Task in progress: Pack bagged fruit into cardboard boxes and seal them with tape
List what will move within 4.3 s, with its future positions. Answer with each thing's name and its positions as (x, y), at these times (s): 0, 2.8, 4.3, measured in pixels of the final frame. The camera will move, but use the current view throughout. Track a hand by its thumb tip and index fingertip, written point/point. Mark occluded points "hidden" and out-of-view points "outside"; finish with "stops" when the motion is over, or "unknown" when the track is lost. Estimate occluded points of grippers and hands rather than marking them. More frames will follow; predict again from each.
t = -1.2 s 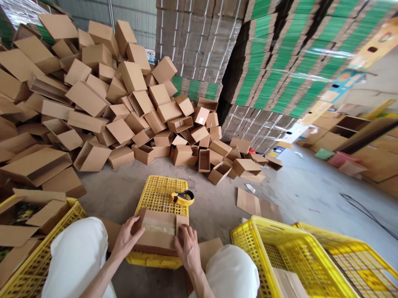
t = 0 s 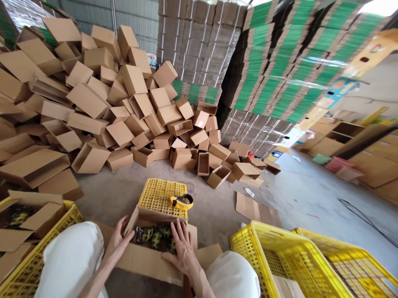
cardboard box of bagged fruit: (157, 245) (157, 230) (156, 232)
right hand: (168, 252)/(172, 223) (161, 229)/(161, 215) (161, 251)/(170, 231)

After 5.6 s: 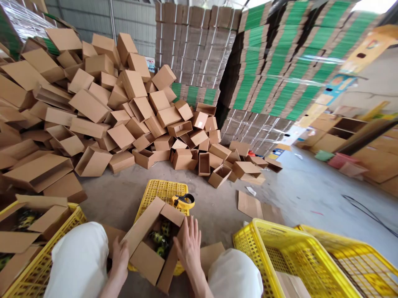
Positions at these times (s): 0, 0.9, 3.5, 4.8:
left hand: (123, 238)/(118, 233) (137, 231)/(127, 217) (140, 233)/(133, 223) unknown
right hand: (179, 241)/(185, 220) (194, 227)/(193, 228) (179, 241)/(183, 224) (184, 254)/(183, 239)

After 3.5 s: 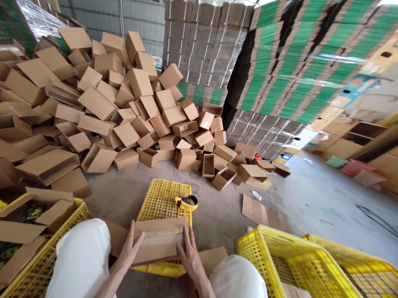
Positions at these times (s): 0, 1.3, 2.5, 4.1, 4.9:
cardboard box of bagged fruit: (161, 240) (163, 246) (162, 247) (158, 232) (157, 232)
right hand: (181, 244)/(185, 227) (185, 258)/(185, 242) (185, 248)/(185, 228) (182, 219)/(186, 211) (173, 232)/(172, 222)

